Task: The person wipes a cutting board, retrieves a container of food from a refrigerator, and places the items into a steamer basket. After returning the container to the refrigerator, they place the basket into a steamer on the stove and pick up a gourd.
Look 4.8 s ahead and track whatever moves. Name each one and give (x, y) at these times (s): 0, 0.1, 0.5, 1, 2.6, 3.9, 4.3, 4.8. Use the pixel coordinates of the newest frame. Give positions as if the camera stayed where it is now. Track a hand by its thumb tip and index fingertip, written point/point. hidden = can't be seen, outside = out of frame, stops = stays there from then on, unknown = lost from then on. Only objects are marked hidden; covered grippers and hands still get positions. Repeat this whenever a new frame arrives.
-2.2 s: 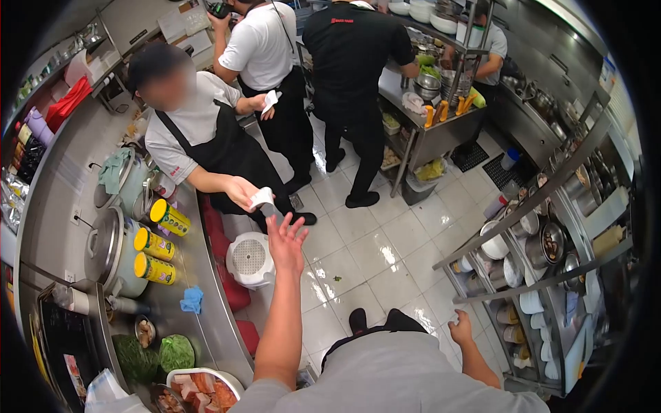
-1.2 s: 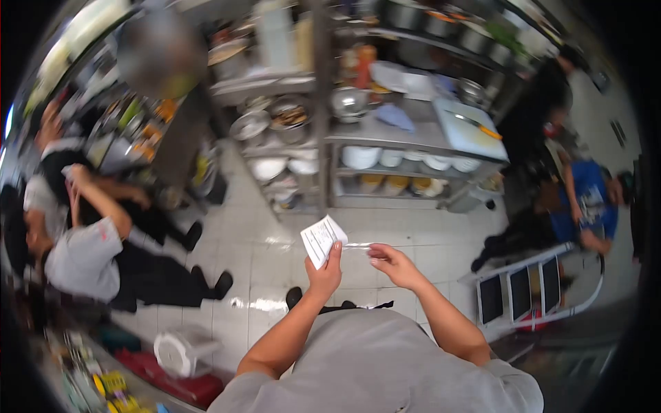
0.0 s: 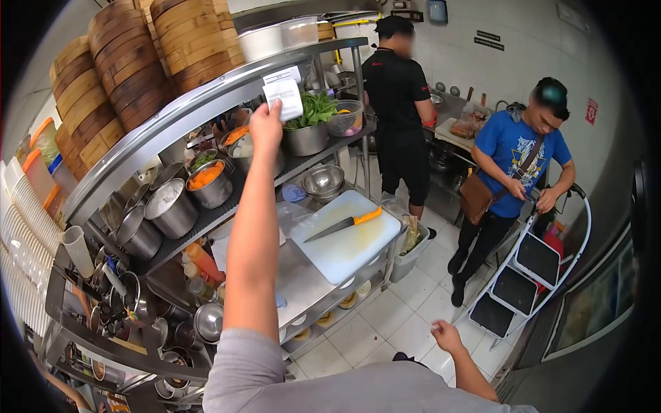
white paper order ticket: (283, 96) (283, 90) (281, 81) (281, 79) (281, 79) (281, 79) hidden hidden
clear plastic steamer liner: hidden hidden hidden hidden hidden (337, 227) (323, 222) (338, 244)
left hand: (280, 104)/(282, 110) (279, 92)/(280, 98) (270, 83)/(267, 104) outside (306, 148)/(299, 134) (329, 228)/(328, 227) (321, 228)/(321, 226) (344, 252)/(339, 248)
right hand: (432, 332)/(435, 326) (443, 348)/(446, 342) (464, 361)/(465, 362) (436, 244)/(436, 242) (259, 13)/(253, 8) (340, 207)/(337, 206) (378, 246)/(377, 244) (389, 268)/(389, 268)

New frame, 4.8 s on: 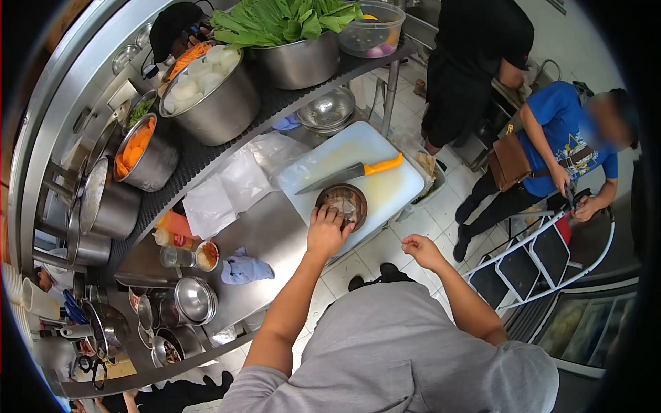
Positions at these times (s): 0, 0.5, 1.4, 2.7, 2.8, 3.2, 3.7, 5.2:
small bamboo steamer basket: (342, 205) (343, 208) (268, 229) hidden hidden hidden hidden hidden
clear plastic steamer liner: (342, 206) (344, 209) (265, 228) stops
left hand: (350, 224)/(342, 215) (351, 224)/(339, 206) (250, 234)/(246, 240) (560, 367)/(557, 361) (567, 370)/(564, 365) unknown
right hand: (404, 248)/(403, 245) (378, 241)/(378, 234) (462, 319)/(464, 318) unknown

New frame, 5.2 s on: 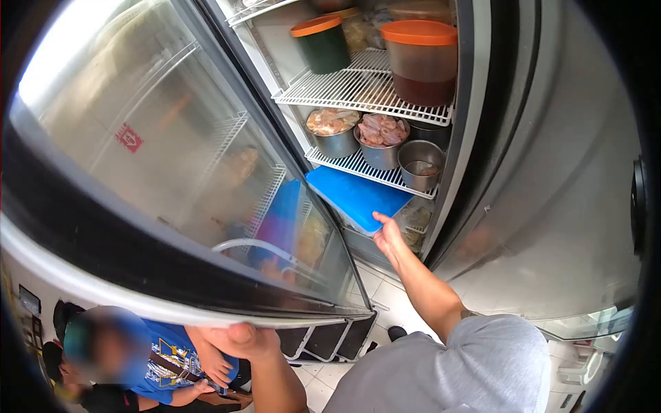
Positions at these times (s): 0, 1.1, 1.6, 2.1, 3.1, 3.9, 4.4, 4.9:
glass refrigerator door: (196, 186) (404, 176) hidden hidden hidden hidden hidden hidden
clear container of dumplings: (356, 201) (433, 379) outside hidden outside outside outside outside
blue container lid: (356, 195) (444, 378) outside hidden outside outside outside hidden
left hand: (228, 333)/(198, 285) (236, 282)/(221, 242) unknown
right hand: (374, 212)/(374, 205) (437, 401)/(434, 391) unknown

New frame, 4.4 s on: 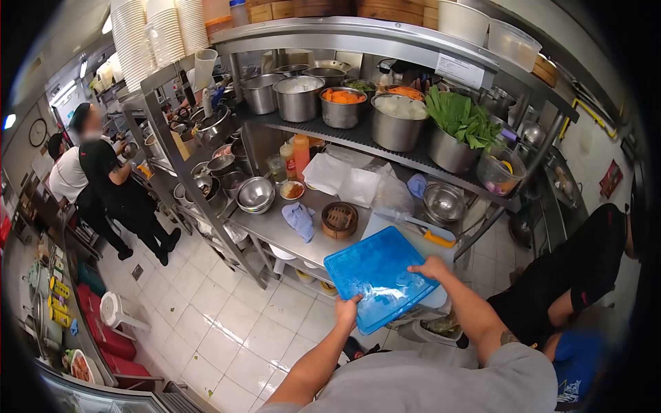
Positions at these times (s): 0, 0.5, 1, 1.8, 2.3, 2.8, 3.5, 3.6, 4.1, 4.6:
clear container of dumplings: (380, 281) (372, 284) (335, 299) (383, 277) (401, 263) stops
blue container lid: (380, 279) (387, 262) (405, 255) (405, 275) stops
left hand: (360, 295)/(352, 291) (342, 287)/(354, 285) (295, 313)/(303, 308) (349, 290)/(359, 285) (355, 279)/(350, 282) (356, 267)/(353, 269) stops
right hand: (410, 270)/(426, 266) (408, 255)/(409, 257) (440, 283)/(444, 280) (443, 271)/(436, 271) (440, 252)/(441, 247) (409, 271)/(409, 276) (409, 269)/(413, 276) (410, 269)/(413, 277) (407, 265)/(405, 270) (403, 266)/(400, 271)

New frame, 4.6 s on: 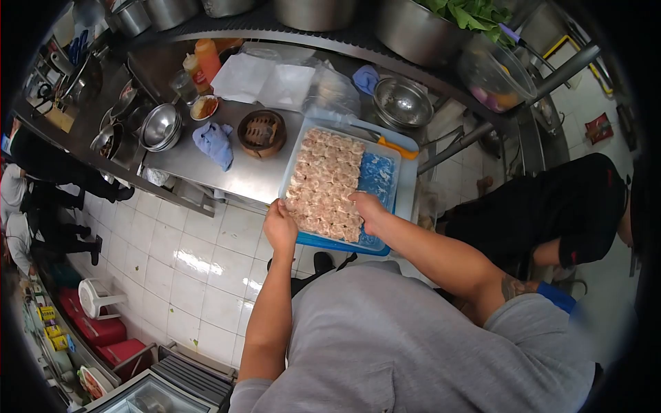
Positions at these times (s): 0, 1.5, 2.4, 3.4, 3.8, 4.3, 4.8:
raw dumpling: hidden hidden hidden (354, 233) (364, 235) (345, 214) (318, 225)
raw dumpling: hidden hidden hidden (357, 221) (365, 225) (359, 207) (335, 218)
left hand: (281, 201)/(280, 201) (286, 203)/(284, 204) (282, 202)/(282, 202) (283, 201)/(281, 202) (282, 201)/(281, 201) (352, 226)/(343, 207) (323, 236)/(318, 212)
right hand: (348, 194)/(346, 197) (351, 200)/(365, 206) (347, 209)/(348, 208) (352, 213)/(349, 205) (361, 222)/(362, 216) (370, 203)/(359, 193) (339, 232)/(326, 205)

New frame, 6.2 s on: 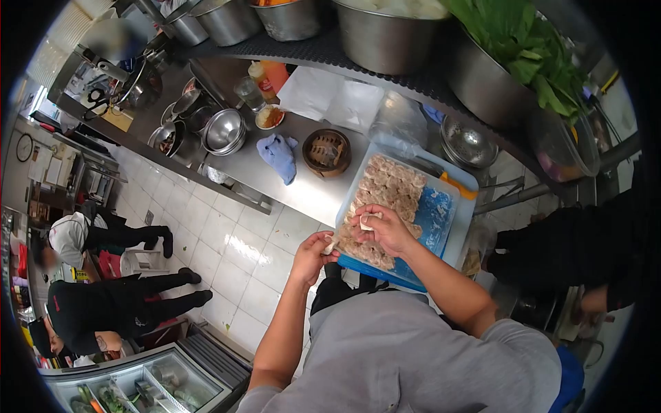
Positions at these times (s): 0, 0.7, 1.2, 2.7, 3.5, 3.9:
raw dumpling: (329, 246) (318, 140) stops
raw dumpling: (365, 223) (329, 142) (328, 146) (333, 151) stops
left hand: (328, 237)/(333, 234) (312, 141)/(320, 132) (317, 145)/(325, 134) (336, 231)/(335, 226) stops
right hand: (363, 218)/(358, 213) (330, 149)/(332, 133) (329, 155)/(332, 138) (421, 241)/(418, 218) (418, 240)/(424, 228) (412, 234)/(410, 236)

